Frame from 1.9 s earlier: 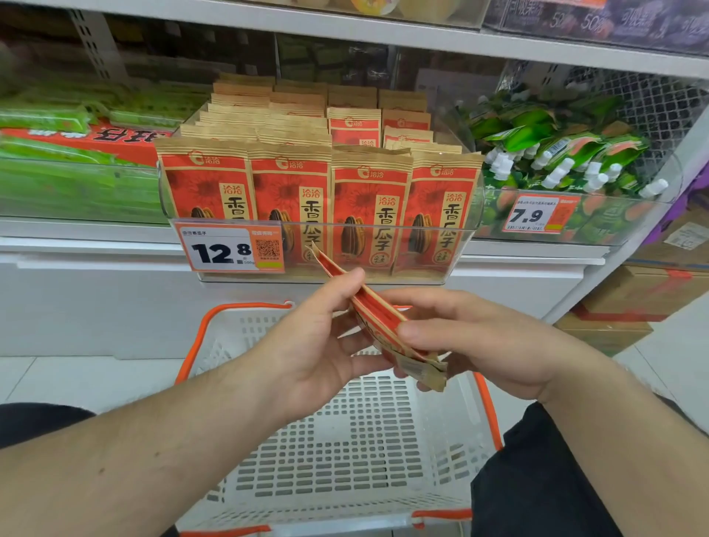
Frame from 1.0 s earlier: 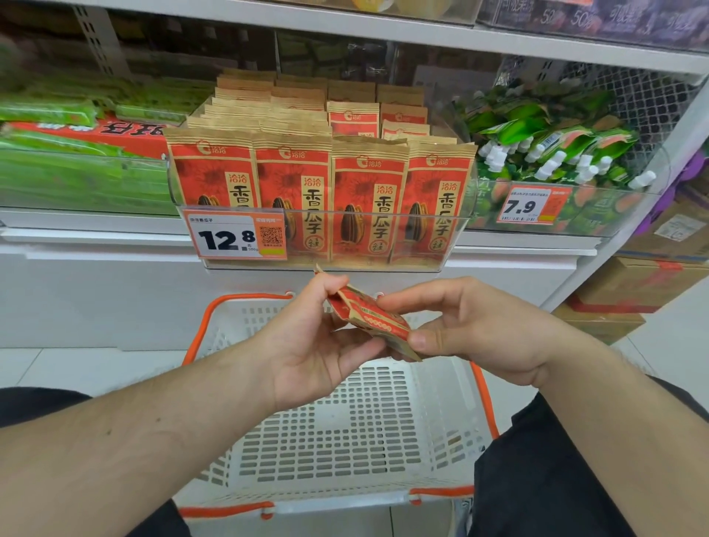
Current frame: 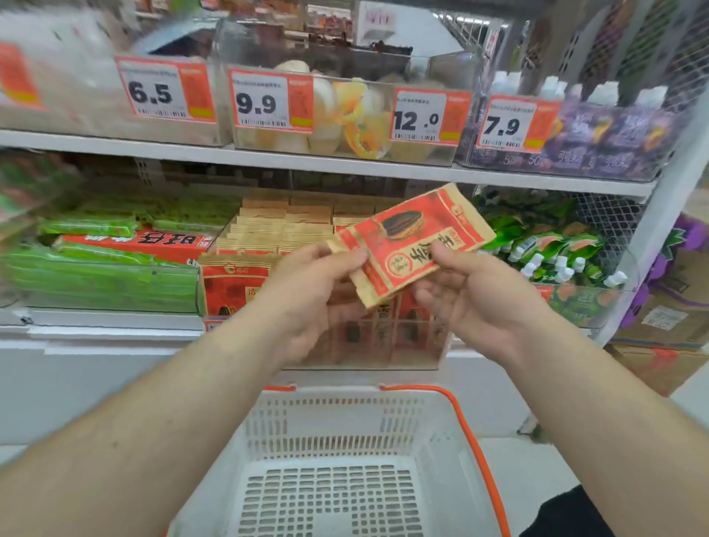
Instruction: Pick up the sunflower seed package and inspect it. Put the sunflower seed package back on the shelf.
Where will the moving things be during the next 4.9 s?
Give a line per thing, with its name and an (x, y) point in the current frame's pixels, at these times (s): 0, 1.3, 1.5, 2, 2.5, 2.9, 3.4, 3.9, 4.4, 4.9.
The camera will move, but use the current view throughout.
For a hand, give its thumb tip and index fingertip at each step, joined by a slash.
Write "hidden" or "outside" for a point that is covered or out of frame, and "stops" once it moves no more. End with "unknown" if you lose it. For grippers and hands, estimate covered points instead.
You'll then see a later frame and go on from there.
red and tan sunflower seed packet: (410, 242) (362, 253) (361, 254) (357, 247) stops
red and tan sunflower seed packet: hidden hidden hidden (372, 267) (372, 223) (399, 197) (382, 383) (370, 389) (359, 390) (347, 388)
left hand: (367, 253)/(369, 249) (361, 264)/(364, 250) (357, 265)/(362, 251) (350, 272)/(364, 250) (352, 270)/(358, 238) (374, 220)/(358, 185) (368, 324)/(380, 333) (349, 345)/(357, 343) (336, 342)/(342, 339) (321, 342)/(332, 338)
right hand: (425, 247)/(418, 253) (362, 233)/(370, 233) (350, 225)/(363, 229) (367, 266)/(362, 270) (391, 171)/(388, 187) (475, 149)/(452, 166) (404, 287)/(396, 298) (386, 346)/(386, 372) (378, 378)/(383, 399) (365, 418)/(364, 409)

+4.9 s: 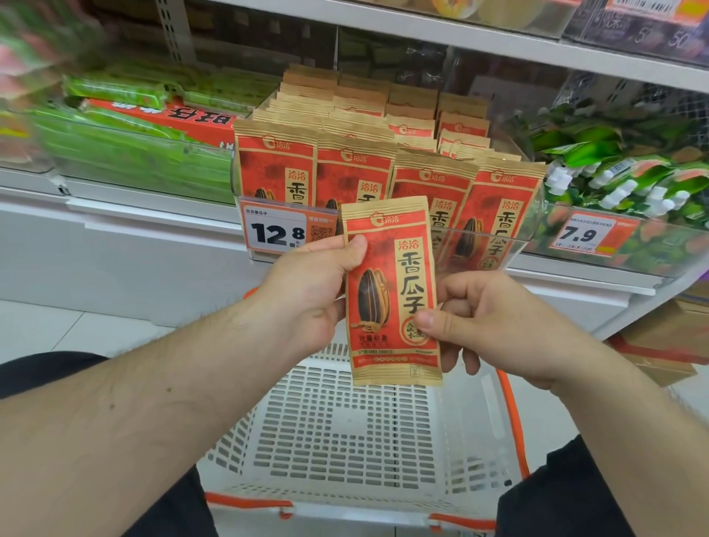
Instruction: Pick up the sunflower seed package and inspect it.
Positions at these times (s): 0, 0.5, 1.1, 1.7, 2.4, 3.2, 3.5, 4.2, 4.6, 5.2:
red and tan sunflower seed packet: (391, 292) (398, 298) (406, 346) (406, 338) (398, 315) (412, 307) (406, 311) (405, 310) (403, 301) (397, 279)
left hand: (365, 241)/(377, 240) (379, 251)/(366, 264) (432, 310)/(408, 308) (416, 281)/(405, 292) (392, 257)/(395, 273) (401, 263)/(400, 276) (385, 257)/(398, 274) (375, 259)/(389, 272) (369, 254)/(383, 263) (360, 243)/(375, 249)
right hand: (414, 321)/(408, 316) (403, 361)/(387, 273) (426, 278)/(429, 316) (417, 312)/(406, 304) (412, 380)/(373, 276) (382, 341)/(430, 226) (433, 256)/(430, 271) (430, 285)/(427, 314) (421, 300)/(428, 330) (416, 348)/(396, 292)

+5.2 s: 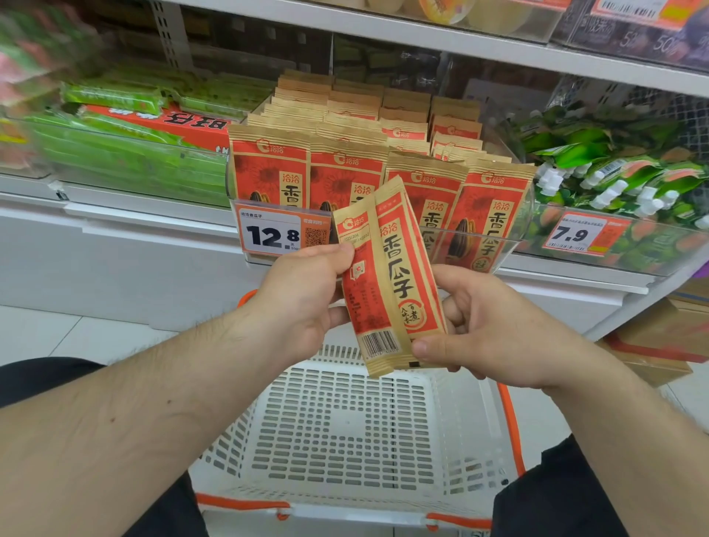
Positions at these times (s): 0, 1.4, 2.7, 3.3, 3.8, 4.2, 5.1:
red and tan sunflower seed packet: (390, 279) (401, 333) (409, 319) (419, 319) (421, 329) (403, 294) (400, 319)
left hand: (353, 245)/(368, 251) (400, 296)/(401, 302) (429, 346)/(391, 303) (409, 362)/(402, 328) (429, 366)/(406, 327) (413, 269)/(398, 267) (384, 275)/(402, 307)
right hand: (409, 347)/(388, 292) (411, 320)/(403, 308) (448, 271)/(403, 324) (431, 274)/(424, 329) (431, 254)/(422, 322) (398, 330)/(427, 311) (440, 363)/(411, 310)

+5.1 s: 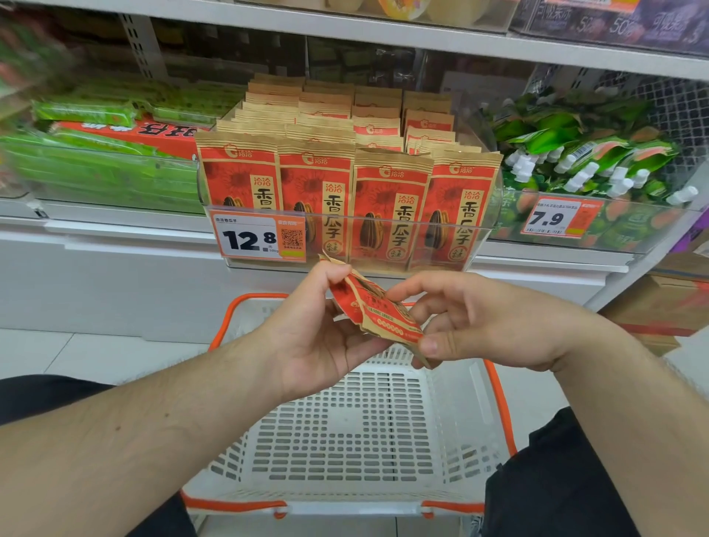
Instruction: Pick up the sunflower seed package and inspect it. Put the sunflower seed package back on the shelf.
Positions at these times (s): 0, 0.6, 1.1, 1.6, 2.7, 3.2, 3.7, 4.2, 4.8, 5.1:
red and tan sunflower seed packet: (377, 312) (394, 309) (444, 137) (422, 88) hidden hidden hidden (382, 157) stops
red and tan sunflower seed packet: hidden hidden hidden hidden (405, 156) (404, 96) (431, 112) (389, 292) (385, 300) (378, 293)
left hand: (359, 270)/(382, 300) (383, 286)/(411, 295) (366, 134)/(392, 142) (383, 161)/(394, 139) (374, 165)/(383, 166) (377, 160)/(383, 167) (410, 57)/(385, 51) (376, 225)/(382, 242) (365, 238)/(371, 247) (354, 231)/(362, 239)
right hand: (416, 352)/(387, 303) (402, 294)/(396, 291) (468, 142)/(457, 138) (439, 93)/(438, 81) (371, 137)/(379, 168) (425, 41)/(428, 56) (480, 35)/(485, 39) (398, 221)/(416, 228) (407, 243)/(404, 271) (399, 262)/(397, 284)

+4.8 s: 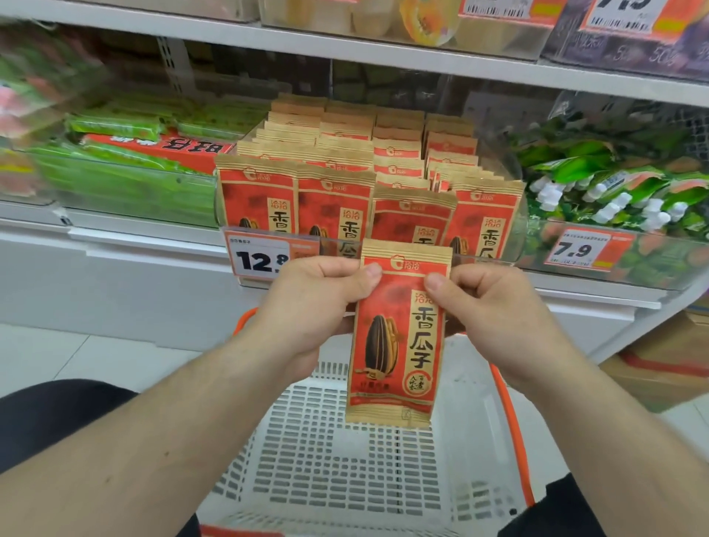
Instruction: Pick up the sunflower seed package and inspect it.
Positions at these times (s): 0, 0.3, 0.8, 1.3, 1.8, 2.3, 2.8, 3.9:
red and tan sunflower seed packet: (398, 334) (391, 326) (385, 327) (375, 323) (375, 318) (379, 339) (397, 379) (381, 346)
left hand: (380, 268)/(386, 278) (369, 261)/(377, 268) (361, 262)/(365, 264) (351, 257)/(357, 257) (348, 256)/(358, 258) (398, 297)/(362, 300) (418, 326)/(405, 319) (382, 285)/(379, 290)
right hand: (424, 275)/(420, 305) (414, 295)/(412, 317) (405, 314)/(405, 333) (399, 357)/(394, 326) (402, 384)/(388, 310) (373, 379)/(375, 334) (415, 304)/(420, 341) (388, 383)/(417, 405)

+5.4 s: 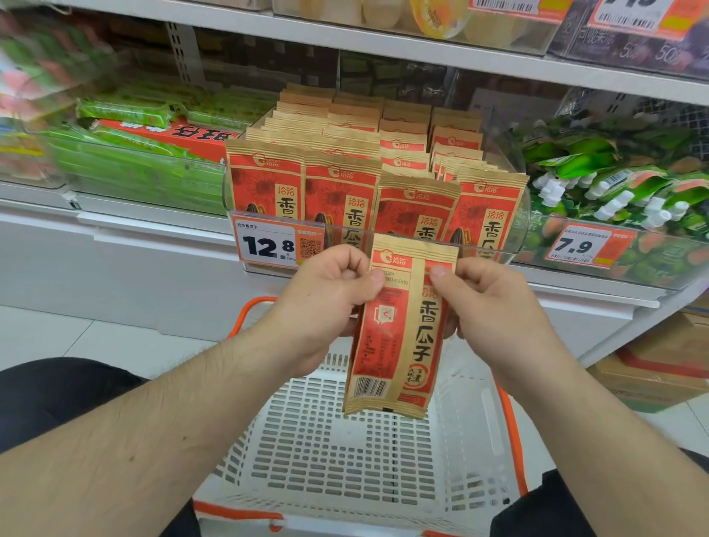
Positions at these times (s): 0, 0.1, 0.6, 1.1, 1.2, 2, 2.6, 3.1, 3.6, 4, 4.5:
red and tan sunflower seed packet: (400, 327) (399, 324) (396, 318) (395, 314) (394, 314) (390, 309) (386, 311) (394, 352) (396, 349) (394, 340) (390, 327)
left hand: (382, 274)/(371, 283) (381, 274)/(370, 284) (370, 265)/(364, 279) (364, 262)/(364, 274) (363, 261)/(361, 274) (356, 261)/(362, 277) (397, 264)/(375, 279) (410, 315)/(390, 310) (399, 303)/(392, 305) (394, 294)/(396, 293) (383, 272)/(395, 264)
right hand: (432, 269)/(423, 281) (439, 269)/(431, 292) (415, 286)/(409, 317) (409, 307)/(410, 334) (410, 313)/(408, 332) (412, 385)/(384, 306) (392, 397)/(366, 298) (410, 293)/(410, 326) (406, 311)/(416, 333) (406, 344)/(422, 359) (397, 389)/(417, 397)

